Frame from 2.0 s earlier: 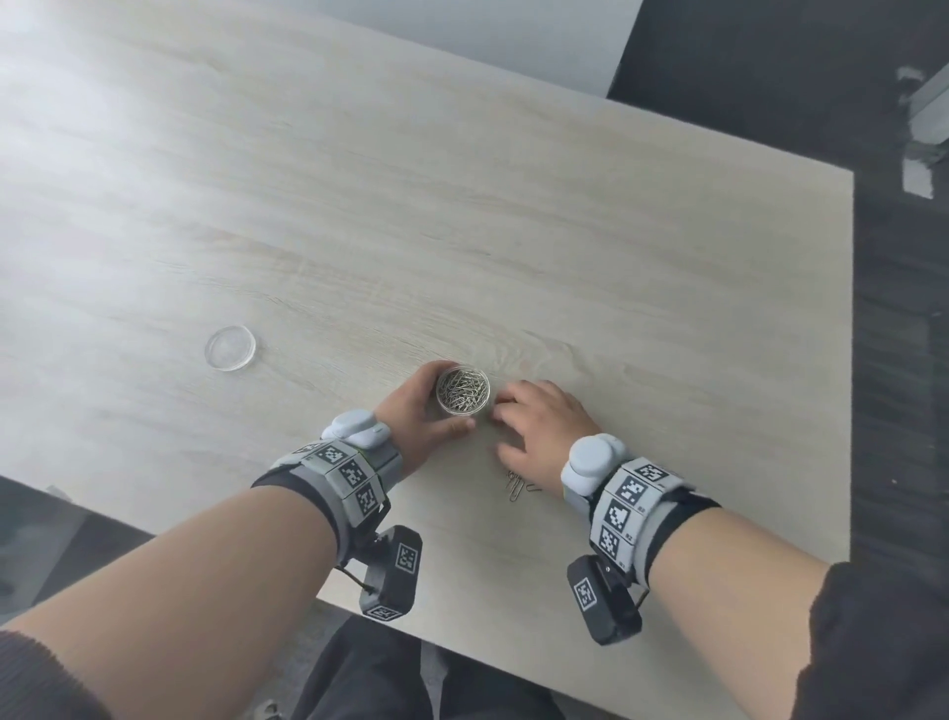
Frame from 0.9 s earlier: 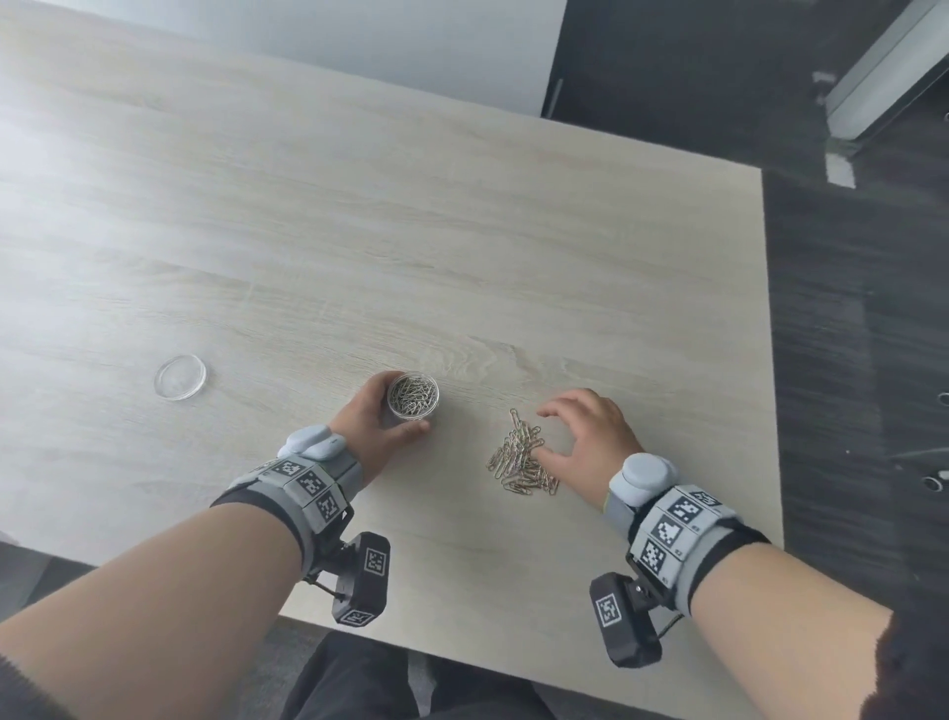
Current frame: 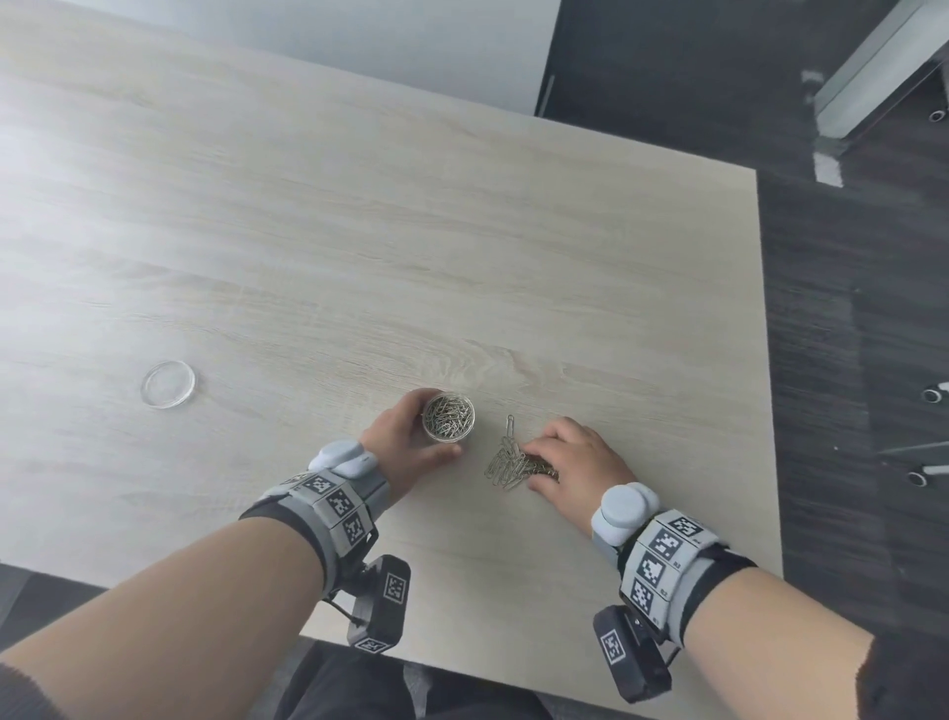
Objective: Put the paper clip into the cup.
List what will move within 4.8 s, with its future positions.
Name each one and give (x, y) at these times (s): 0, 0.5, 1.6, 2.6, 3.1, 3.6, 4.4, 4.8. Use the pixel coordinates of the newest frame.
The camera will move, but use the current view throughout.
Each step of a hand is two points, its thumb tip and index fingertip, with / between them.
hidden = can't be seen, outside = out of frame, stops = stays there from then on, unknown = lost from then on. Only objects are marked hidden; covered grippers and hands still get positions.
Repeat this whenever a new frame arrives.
bunch of silver paper clips: (517, 463) (514, 457) (490, 492) (505, 467) (524, 469) (543, 466) (532, 472) (528, 468)
right hand: (526, 479)/(520, 444) (541, 452)/(530, 445) (448, 420)/(435, 407) (500, 486)/(498, 444) (519, 475)/(512, 472) (561, 509)/(563, 432) (547, 487)/(511, 447) (540, 461)/(530, 454)

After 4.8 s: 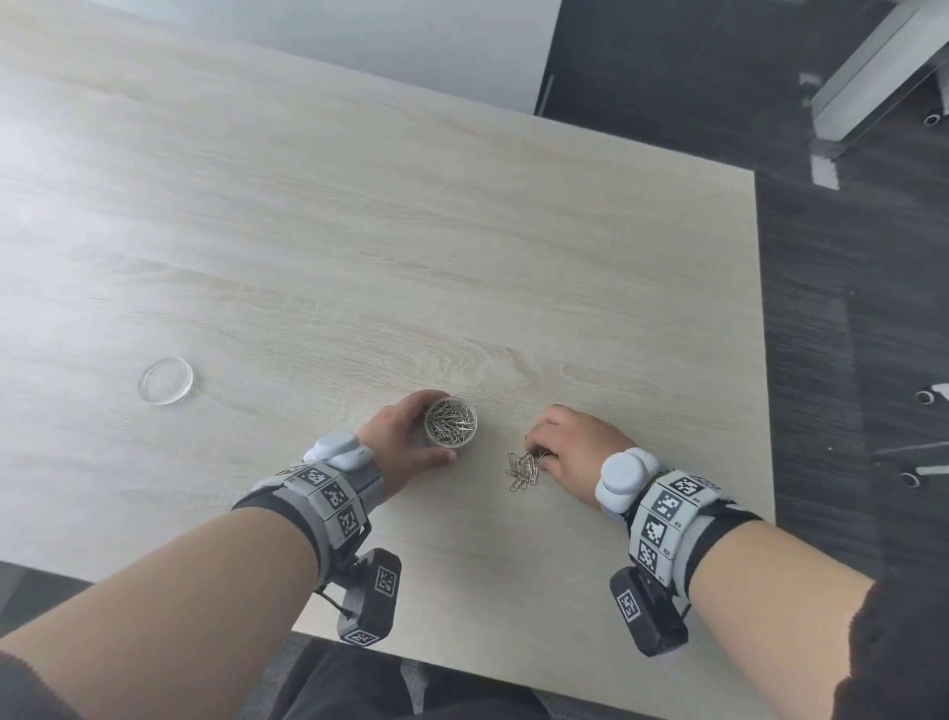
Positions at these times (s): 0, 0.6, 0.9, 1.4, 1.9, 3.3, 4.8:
right hand: (539, 460)/(528, 452) (537, 440)/(529, 438) (459, 414)/(456, 409) (456, 416)/(450, 408) (572, 474)/(559, 428) (551, 459)/(550, 459) (562, 461)/(550, 434)

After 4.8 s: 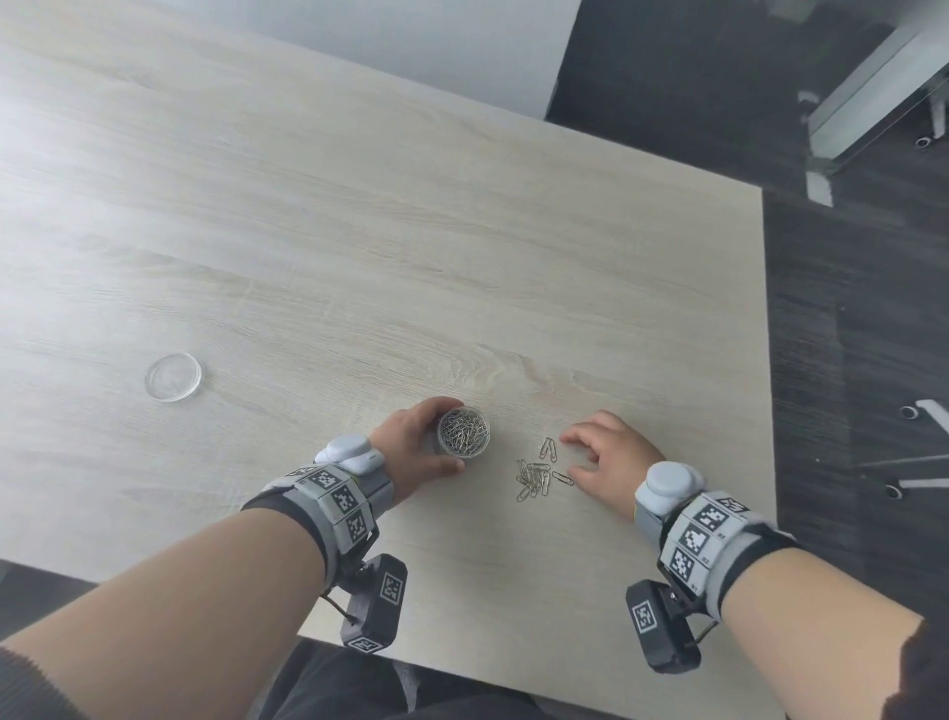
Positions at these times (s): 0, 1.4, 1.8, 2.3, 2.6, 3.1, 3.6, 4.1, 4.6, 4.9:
bunch of silver paper clips: (538, 474) (532, 475) (533, 477) (529, 462) (533, 454) (472, 426) (539, 484) (539, 475) (534, 468) (530, 473)
right hand: (572, 469)/(559, 442) (550, 463)/(547, 462) (519, 498)/(527, 456) (532, 463)/(528, 464) (538, 457)/(531, 457) (474, 432)/(468, 428) (556, 445)/(546, 425) (558, 458)/(555, 461) (525, 485)/(533, 455) (540, 473)/(532, 469)

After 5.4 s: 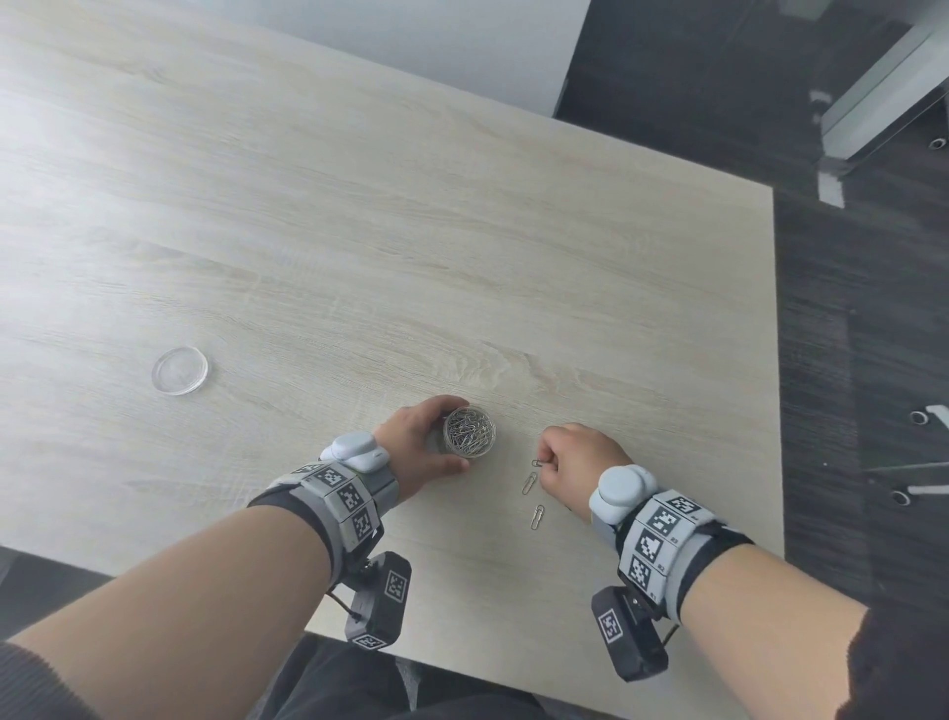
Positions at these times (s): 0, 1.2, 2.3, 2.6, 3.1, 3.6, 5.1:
bunch of silver paper clips: (535, 471) (535, 481) (535, 467) (530, 465) (531, 486) (534, 494) (532, 482)
right hand: (551, 464)/(543, 460) (564, 493)/(569, 490) (540, 478)/(540, 449) (541, 464)/(533, 462) (547, 486)/(528, 474) (528, 506)/(524, 491) (492, 432)/(492, 422)

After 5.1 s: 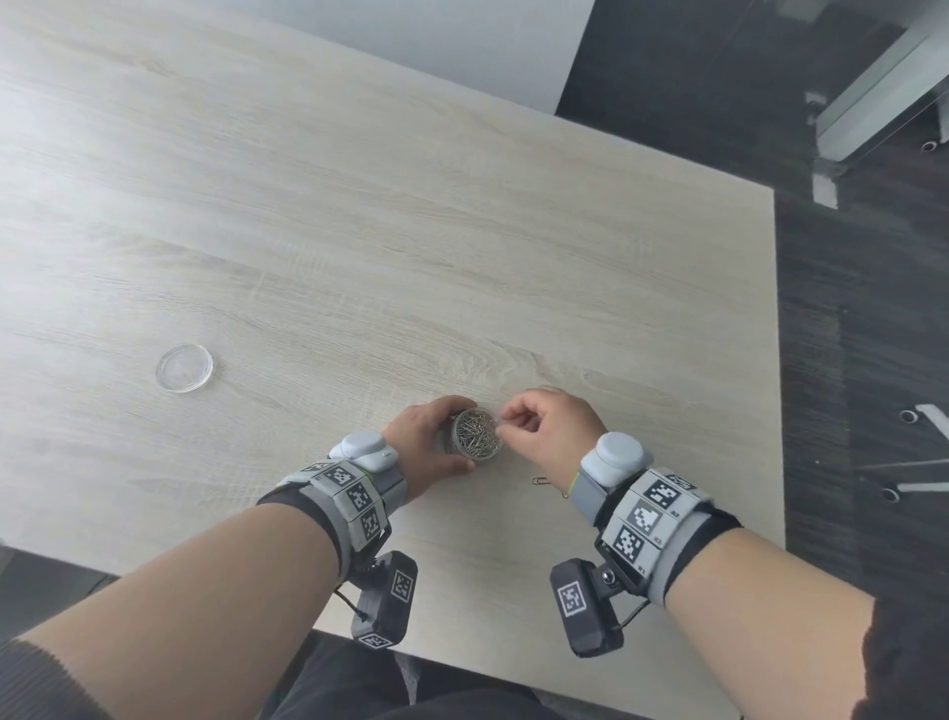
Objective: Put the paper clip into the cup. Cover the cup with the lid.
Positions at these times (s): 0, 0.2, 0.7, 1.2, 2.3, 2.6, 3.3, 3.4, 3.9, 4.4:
round clear plastic lid: (185, 368) (185, 368) (185, 368) (185, 368) (185, 368) (261, 382) (464, 419) (500, 421) (473, 443) (472, 443)
bunch of silver paper clips: (540, 481) (540, 481) (540, 489) (564, 485) hidden hidden hidden hidden hidden hidden
left hand: (476, 465)/(475, 410) (477, 465)/(476, 410) (472, 469)/(473, 411) (468, 472)/(474, 411) (315, 392)/(323, 347) (236, 394)/(254, 340) (465, 407)/(478, 376) (449, 410)/(470, 376) (468, 479)/(477, 408) (467, 472)/(478, 412)
right hand: (500, 430)/(500, 421) (539, 474)/(542, 457) (553, 496)/(554, 493) (574, 497)/(581, 499) (479, 447)/(485, 453) (475, 436)/(481, 446) (444, 432)/(470, 380) (468, 437)/(497, 386) (462, 463)/(466, 407) (448, 464)/(481, 423)

